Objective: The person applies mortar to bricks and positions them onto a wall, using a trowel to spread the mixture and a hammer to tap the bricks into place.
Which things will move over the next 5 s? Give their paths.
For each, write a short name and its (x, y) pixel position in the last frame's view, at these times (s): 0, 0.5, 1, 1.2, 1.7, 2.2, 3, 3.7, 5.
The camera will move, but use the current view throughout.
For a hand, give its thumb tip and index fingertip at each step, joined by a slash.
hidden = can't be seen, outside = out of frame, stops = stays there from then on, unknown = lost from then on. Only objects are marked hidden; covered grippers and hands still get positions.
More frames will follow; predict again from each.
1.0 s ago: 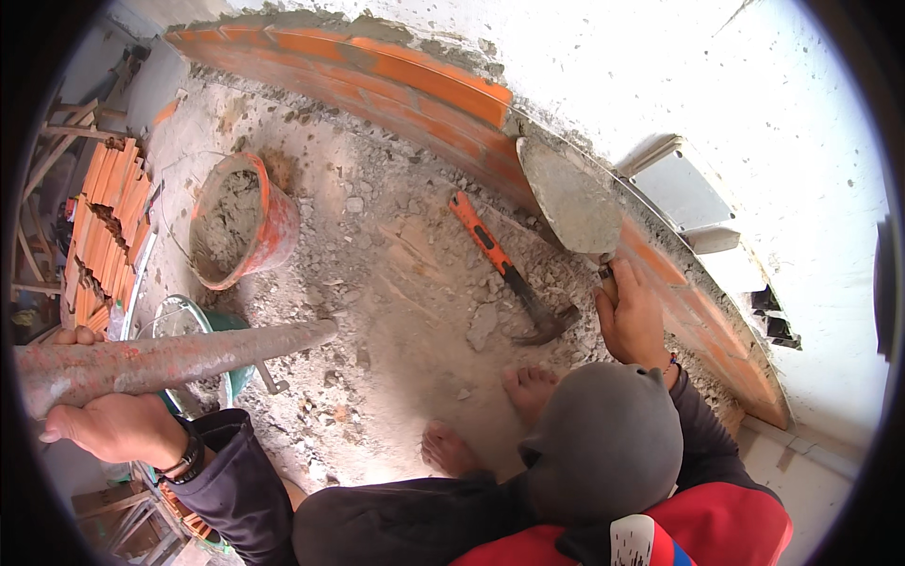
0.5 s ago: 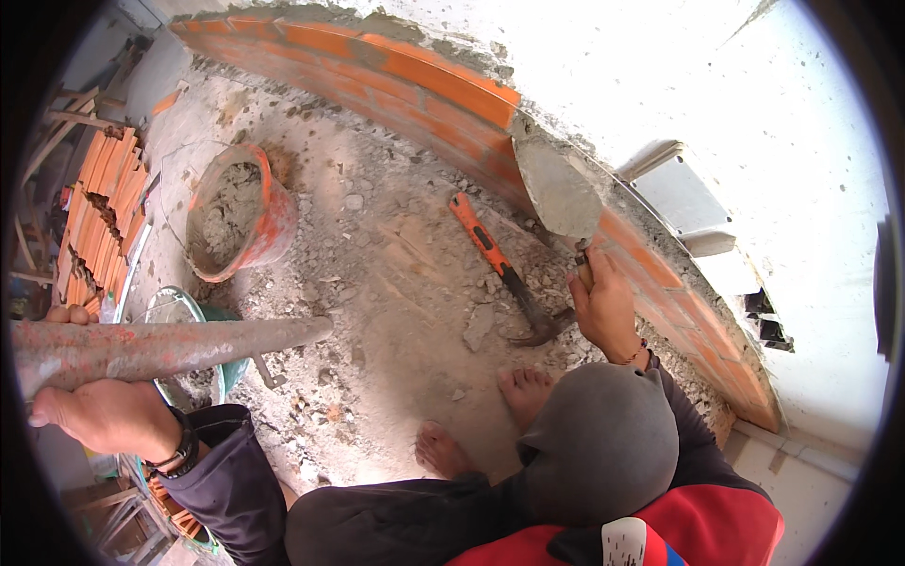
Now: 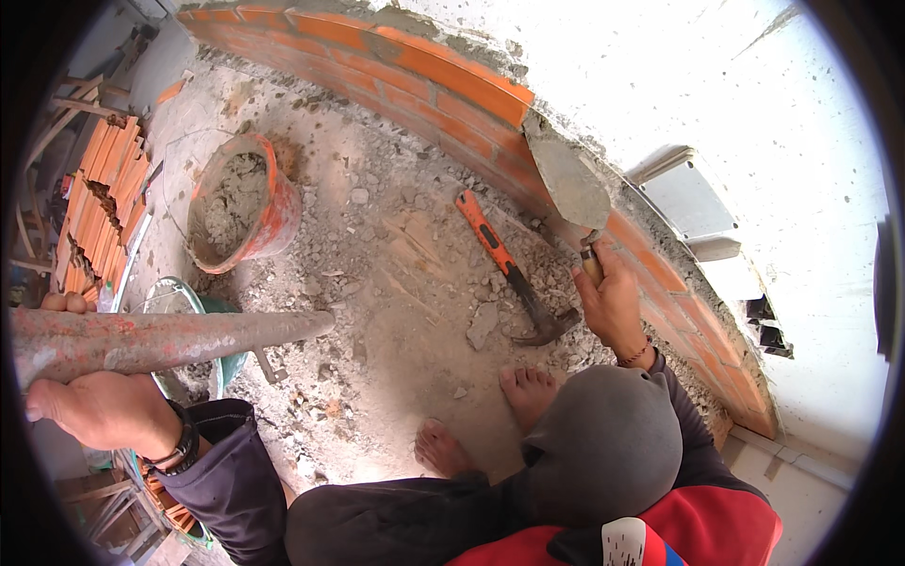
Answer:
steel trowel with wooden handle: (575, 192) (597, 200) (538, 195) (516, 193) (496, 179) (509, 205) (513, 204) (277, 209) (374, 221)
metal scaffold frame with worn red paint: (141, 341) (142, 337) (128, 335) (128, 335) (128, 341) (121, 341) (122, 340) (80, 342) (81, 391)
right hand: (578, 272)/(592, 241) (587, 275)/(598, 249) (535, 271)/(550, 240) (506, 270)/(525, 237) (485, 256)/(506, 218) (528, 287)/(533, 250) (526, 278)/(518, 245) (327, 231)/(325, 228) (413, 195)/(410, 197)

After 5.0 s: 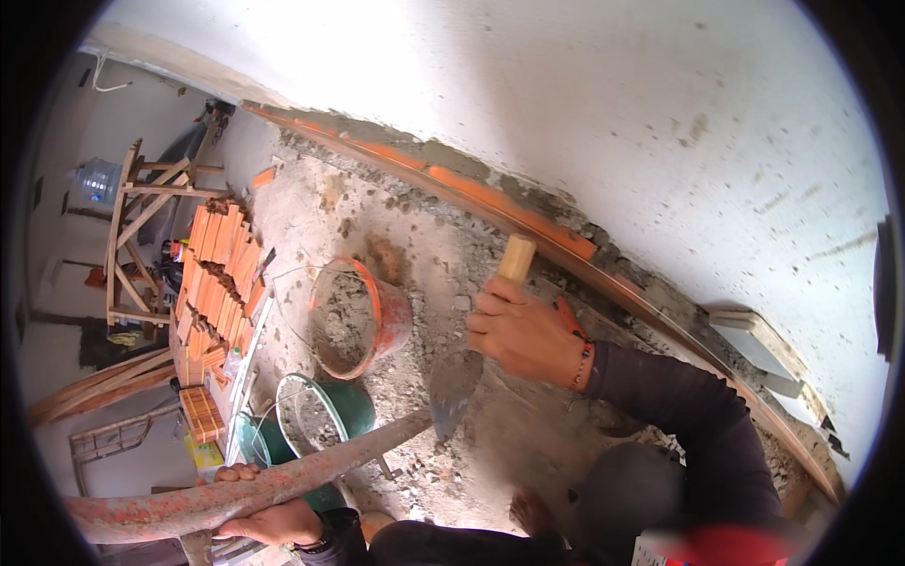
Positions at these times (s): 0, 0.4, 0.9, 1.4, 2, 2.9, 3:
steel trowel with wooden handle: (461, 371) (426, 357) (450, 220) (496, 233) (321, 301) (358, 235) (359, 228)
metal scaffold frame with worn red paint: (240, 497) (252, 502) (251, 498) (233, 497) (198, 478) (185, 458) (129, 426)
left hand: (216, 536)/(198, 475) (220, 544)/(201, 482) (226, 548)/(204, 478) (231, 540)/(208, 465) (232, 522)/(232, 467) (221, 483)/(229, 447) (224, 476)/(229, 442)
right hand: (494, 343)/(492, 344) (499, 353)/(504, 344) (493, 265)/(505, 252) (536, 294)/(545, 284) (379, 298)/(360, 288) (363, 291)/(360, 279) (364, 287)/(360, 273)

